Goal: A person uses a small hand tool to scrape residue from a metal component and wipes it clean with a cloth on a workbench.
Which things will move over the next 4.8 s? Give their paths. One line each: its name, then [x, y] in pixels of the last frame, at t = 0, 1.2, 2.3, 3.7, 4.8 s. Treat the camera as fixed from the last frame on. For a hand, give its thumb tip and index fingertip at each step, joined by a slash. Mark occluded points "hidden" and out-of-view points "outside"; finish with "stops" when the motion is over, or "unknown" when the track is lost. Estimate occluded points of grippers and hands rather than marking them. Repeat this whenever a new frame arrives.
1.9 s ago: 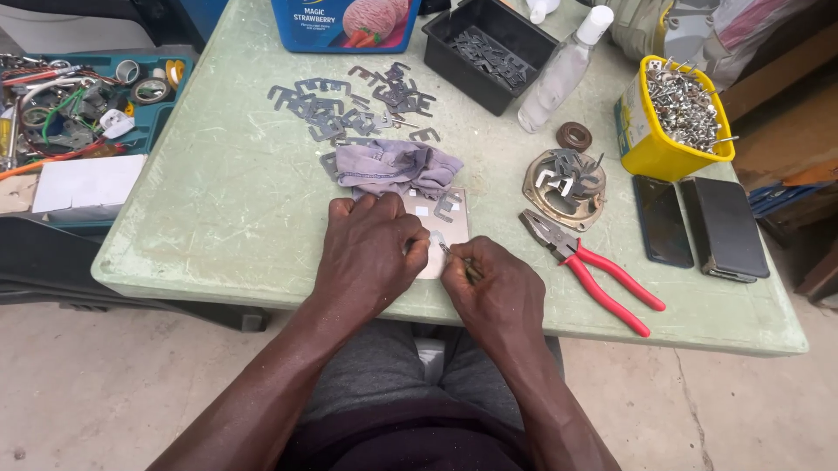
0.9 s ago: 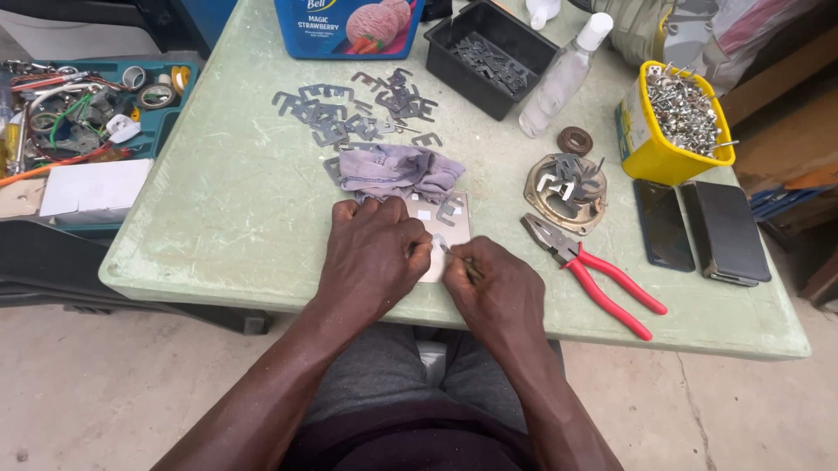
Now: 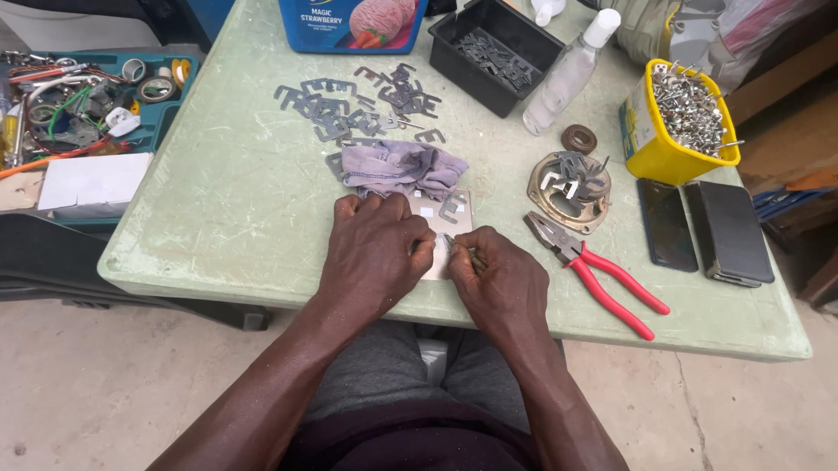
small brass-handled scraper: [471, 256] [471, 273] [470, 265] [475, 273] [478, 273]
right hand: [463, 249]/[455, 249] [464, 268]/[458, 266] [460, 258]/[455, 256] [468, 266]/[463, 260] [470, 266]/[464, 261]

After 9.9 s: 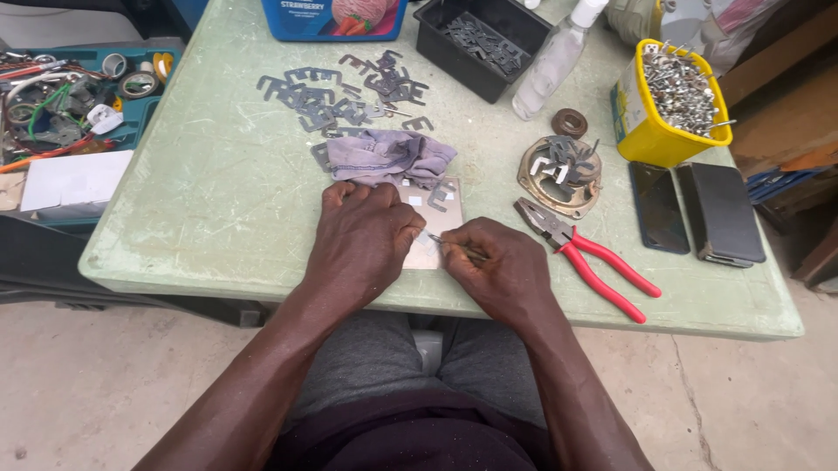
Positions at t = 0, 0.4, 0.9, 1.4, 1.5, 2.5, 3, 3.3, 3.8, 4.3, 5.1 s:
left hand: [414, 230]/[411, 237] [415, 230]/[412, 237] [387, 203]/[406, 194] [424, 237]/[402, 227] [431, 247]/[405, 228] [427, 245]/[409, 235] [427, 245]/[409, 236] [427, 243]/[409, 236] [424, 242]/[409, 234] stops
right hand: [449, 243]/[444, 239] [463, 246]/[453, 243] [463, 237]/[466, 225] [456, 237]/[449, 227] [458, 237]/[450, 229] [450, 248]/[443, 241] [448, 241]/[440, 239] [448, 241]/[440, 240] [440, 233]/[433, 236] stops

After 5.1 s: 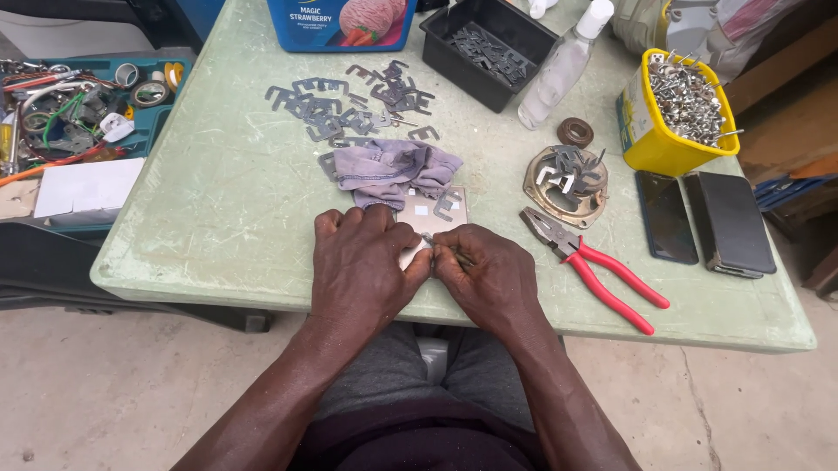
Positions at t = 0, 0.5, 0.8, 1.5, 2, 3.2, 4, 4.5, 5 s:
small brass-handled scraper: [457, 255] [458, 254] [458, 254] [455, 243] [449, 241] [479, 202] stops
purple cloth: [394, 169] [394, 169] [394, 169] [394, 169] [408, 163] [389, 220] [390, 242] [406, 234] [405, 239]
flat E-shaped metal piece: [423, 242] [423, 241] [424, 241] [432, 241] [425, 240] [443, 240] [451, 246] [458, 255] [459, 250]
left hand: [425, 252]/[416, 245] [425, 253]/[414, 243] [424, 253]/[413, 244] [426, 247]/[424, 234] [400, 186]/[405, 180] [357, 190]/[365, 199] [383, 214]/[389, 190] [420, 302]/[430, 278] [402, 249]/[410, 252]
right hand: [442, 244]/[435, 242] [444, 241]/[437, 237] [443, 242]/[436, 242] [471, 181]/[478, 169] [472, 231]/[451, 207] [452, 255]/[456, 249] [464, 257]/[469, 231] [458, 258]/[469, 237] [465, 255]/[456, 246]

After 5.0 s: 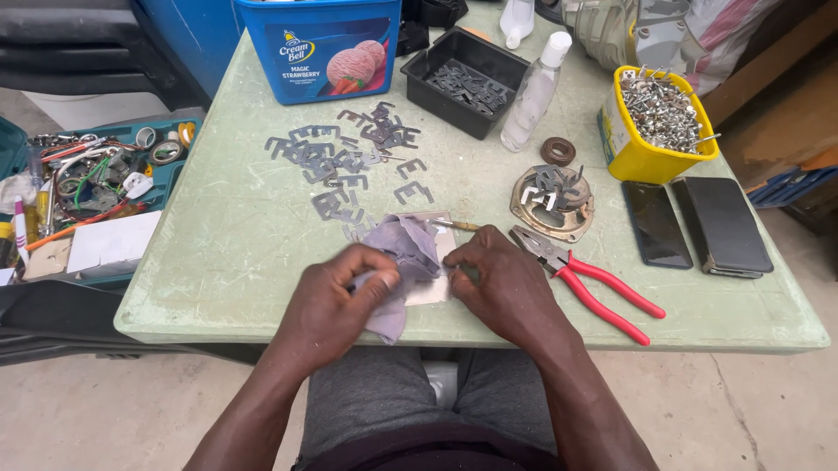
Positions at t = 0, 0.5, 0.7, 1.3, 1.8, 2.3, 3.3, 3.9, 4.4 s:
flat E-shaped metal piece: [448, 272] [436, 297] [434, 302] [427, 281] [407, 260] [405, 261] [402, 267] [401, 260] [400, 254]
left hand: [391, 276]/[400, 278] [370, 255]/[376, 254] [372, 254]/[374, 259] [369, 260]/[379, 242] [383, 276]/[368, 254] [385, 265]/[399, 255] [404, 259]/[403, 279] [400, 251]/[404, 275] [395, 248]/[404, 267]
right hand: [454, 276]/[447, 269] [446, 311]/[446, 300] [448, 331]/[443, 315] [456, 286]/[444, 284] [424, 266]/[417, 256] [422, 268]/[417, 261] [402, 289]/[406, 297] [405, 294]/[413, 304] [416, 283]/[411, 290]

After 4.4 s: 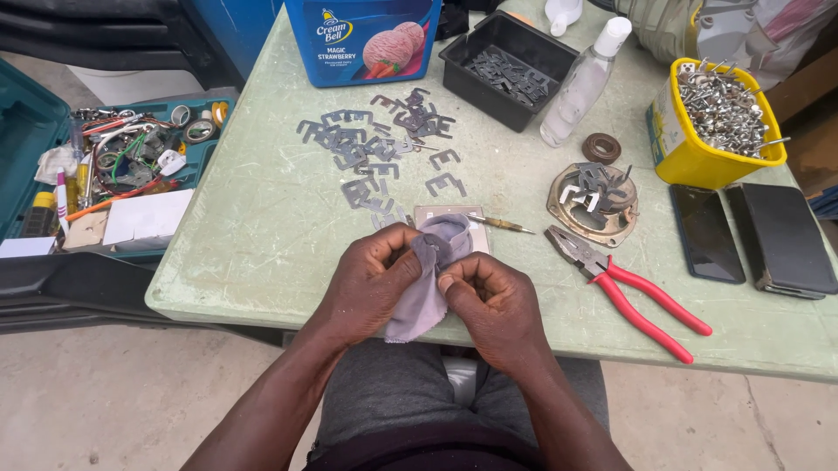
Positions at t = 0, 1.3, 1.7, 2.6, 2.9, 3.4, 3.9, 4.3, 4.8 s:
purple cloth: [427, 275] [434, 286] [428, 289] [432, 281] [427, 277] [440, 276] [397, 257] [375, 252] [382, 253]
flat E-shaped metal piece: [433, 249] [454, 245] [441, 266] [452, 256] [455, 253] [452, 250] [635, 199] [625, 199] [625, 199]
left hand: [429, 243]/[437, 262] [442, 264]/[429, 296] [433, 270]/[447, 265] [428, 248]/[429, 277] [420, 233]/[438, 272] [447, 268]/[432, 288] [348, 217]/[378, 219] [314, 220]/[342, 216] [331, 219]/[349, 208]
right hand: [447, 280]/[441, 287] [470, 262]/[465, 248] [457, 266]/[452, 243] [450, 277]/[453, 275] [466, 270]/[469, 268] [465, 272]/[467, 275] [644, 221]/[645, 223] [693, 201]/[686, 189] [462, 231]/[465, 215]

